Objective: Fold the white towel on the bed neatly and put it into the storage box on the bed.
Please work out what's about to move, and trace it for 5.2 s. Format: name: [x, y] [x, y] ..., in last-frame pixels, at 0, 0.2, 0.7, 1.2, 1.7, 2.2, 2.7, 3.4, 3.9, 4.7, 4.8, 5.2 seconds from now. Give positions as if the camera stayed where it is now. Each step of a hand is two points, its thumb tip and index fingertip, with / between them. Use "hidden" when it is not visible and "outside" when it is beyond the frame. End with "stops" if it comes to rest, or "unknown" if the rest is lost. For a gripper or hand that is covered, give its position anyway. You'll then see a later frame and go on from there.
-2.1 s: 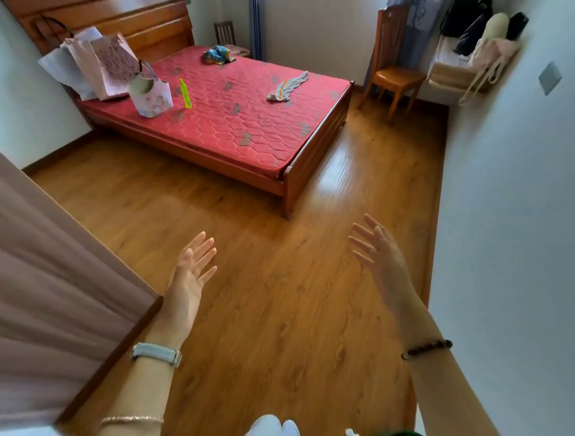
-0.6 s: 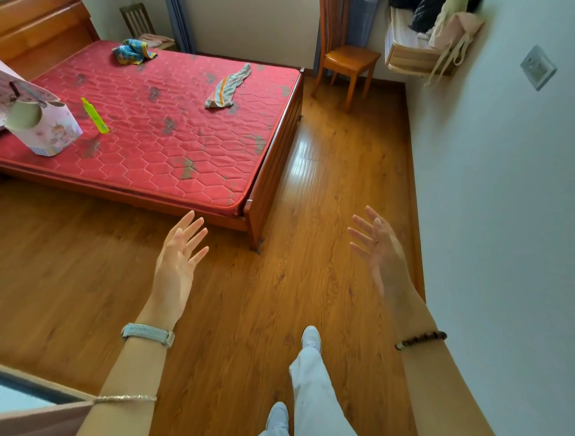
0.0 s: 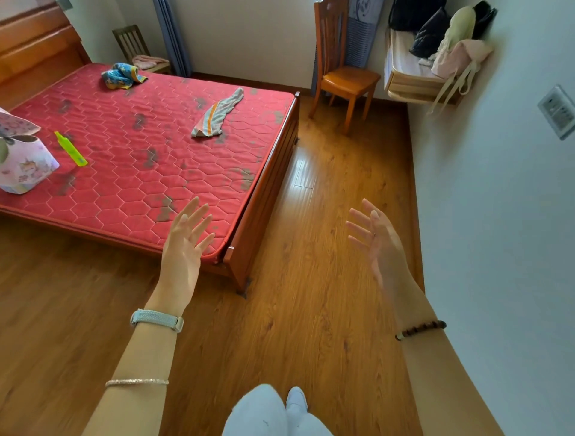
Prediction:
left hand: [188, 213]/[200, 198] [206, 183]/[215, 171] [230, 110]/[237, 105] [244, 66]/[250, 63] [270, 38]/[274, 36] [278, 23]/[280, 23] outside outside outside outside outside outside
right hand: [370, 212]/[360, 200] [375, 182]/[365, 177] [358, 107]/[354, 114] [350, 64]/[348, 73] [360, 28]/[356, 39] [359, 12]/[354, 23] outside/[347, 7] outside outside outside outside outside

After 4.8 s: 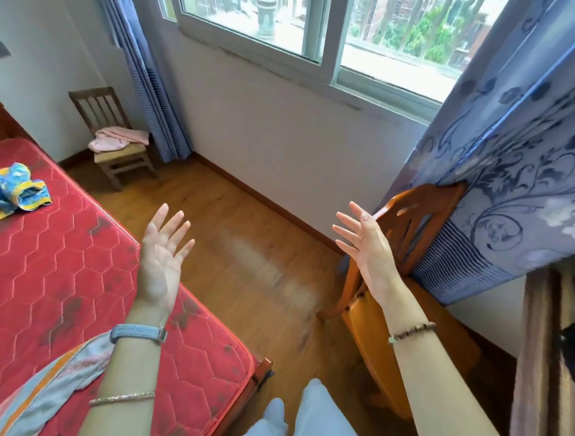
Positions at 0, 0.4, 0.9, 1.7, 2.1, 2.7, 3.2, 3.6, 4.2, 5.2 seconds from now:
white towel with orange stripes: [52, 384] [52, 384] [52, 384] [52, 384] [52, 384] [52, 384] [52, 384] [52, 384] [52, 384] [53, 359]
left hand: [153, 222]/[168, 203] [152, 192]/[159, 178] [164, 183]/[161, 171] [25, 188]/[22, 180] outside outside [31, 334]/[18, 343] [105, 345]/[97, 352] [136, 323]/[135, 331] [43, 312]/[30, 326]
right hand: [360, 210]/[349, 201] [315, 147]/[304, 145] [291, 121]/[278, 121] [164, 93]/[153, 99] [54, 98]/[40, 108] outside outside [59, 292]/[58, 298] [134, 312]/[132, 319] [10, 317]/outside

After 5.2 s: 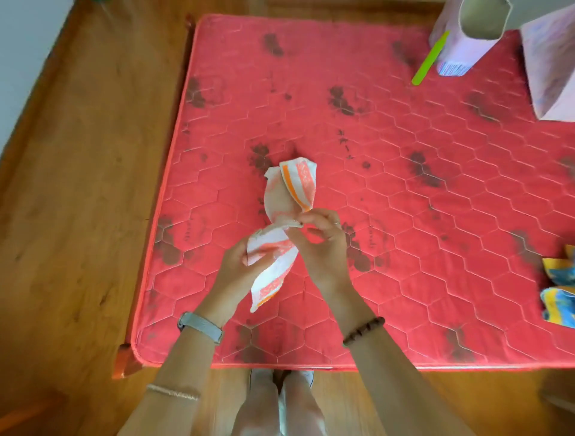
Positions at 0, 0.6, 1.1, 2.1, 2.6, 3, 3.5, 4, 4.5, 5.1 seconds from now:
white towel with orange stripes: [284, 229] [293, 188] [320, 118] outside [309, 123] [299, 255] [293, 276] [292, 272] [292, 262] [291, 267]
left hand: [280, 253]/[277, 236] [280, 128]/[277, 135] [235, 92]/[230, 92] outside [157, 42]/[175, 49] [208, 228]/[214, 236] [233, 246]/[237, 256] [245, 227]/[248, 232] [242, 206]/[246, 207] [245, 211]/[240, 215]
right hand: [285, 229]/[290, 224] [304, 101]/[300, 84] outside outside [464, 37]/[468, 76] [387, 223]/[405, 248] [353, 251]/[359, 263] [339, 232]/[341, 240] [337, 209]/[338, 216] [336, 215]/[339, 220]

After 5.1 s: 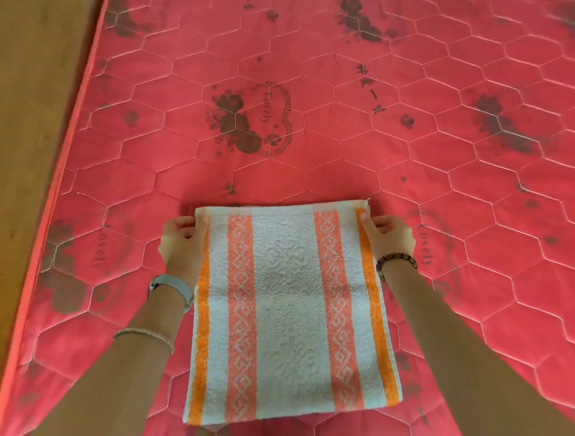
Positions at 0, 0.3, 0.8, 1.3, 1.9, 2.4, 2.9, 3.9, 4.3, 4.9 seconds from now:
white towel with orange stripes: [289, 307] [289, 307] [288, 309] [289, 319] stops
left hand: [203, 212]/[194, 218] [202, 271]/[194, 274] [198, 370]/[194, 377] [189, 376]/[187, 385] [277, 340]/[281, 301] [235, 341]/[213, 306] [276, 386]/[260, 347] [279, 269]/[277, 240] [248, 244]/[230, 216] [205, 225]/[192, 216]
right hand: [366, 211]/[370, 220] [374, 271]/[379, 280] [383, 370]/[386, 376] [396, 375]/[398, 375] [292, 338]/[295, 303] [350, 331]/[366, 298] [306, 381]/[319, 342] [287, 264]/[291, 235] [326, 239]/[334, 210] [363, 223]/[376, 208]

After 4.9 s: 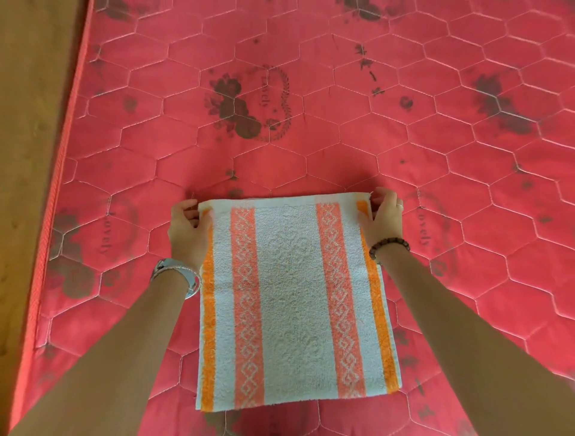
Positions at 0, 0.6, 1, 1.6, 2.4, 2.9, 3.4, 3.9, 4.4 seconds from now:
white towel with orange stripes: [293, 299] [292, 299] [293, 322] [293, 345] [296, 348] [297, 352] [294, 342] stops
left hand: [208, 210]/[195, 202] [216, 211]/[211, 213] [194, 254]/[191, 246] [208, 404]/[211, 385] [209, 407]/[213, 383] [210, 323]/[204, 314] [206, 317]/[202, 290] [292, 329]/[288, 294] [241, 326]/[218, 291]
right hand: [363, 206]/[375, 191] [355, 206]/[363, 202] [385, 243]/[383, 233] [392, 383]/[381, 361] [392, 390]/[384, 377] [376, 319]/[372, 307] [381, 313]/[382, 280] [300, 326]/[301, 294] [351, 312]/[370, 281]

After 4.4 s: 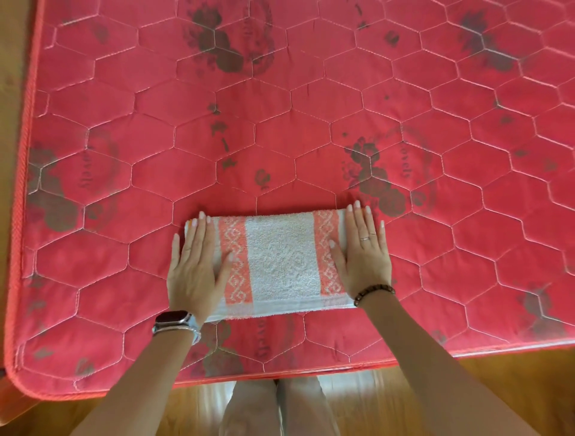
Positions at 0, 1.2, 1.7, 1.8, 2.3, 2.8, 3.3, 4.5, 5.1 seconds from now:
white towel with orange stripes: [283, 263] [283, 263] [288, 265] [293, 264] [319, 247] [327, 258] [330, 257] stops
left hand: [229, 251]/[206, 220] [205, 278]/[195, 267] [220, 284]/[212, 266] [232, 283]/[220, 258] [330, 274]/[332, 244] [314, 264]/[310, 228] [324, 240]/[316, 206] [300, 254]/[290, 242] [311, 232]/[309, 239]
right hand: [336, 238]/[354, 210] [279, 269]/[284, 234] [250, 246]/[264, 217] [249, 243]/[251, 222] [346, 231]/[341, 236] [372, 241]/[370, 234] [338, 247]/[347, 214] [365, 249]/[380, 235] [370, 236]/[370, 250]

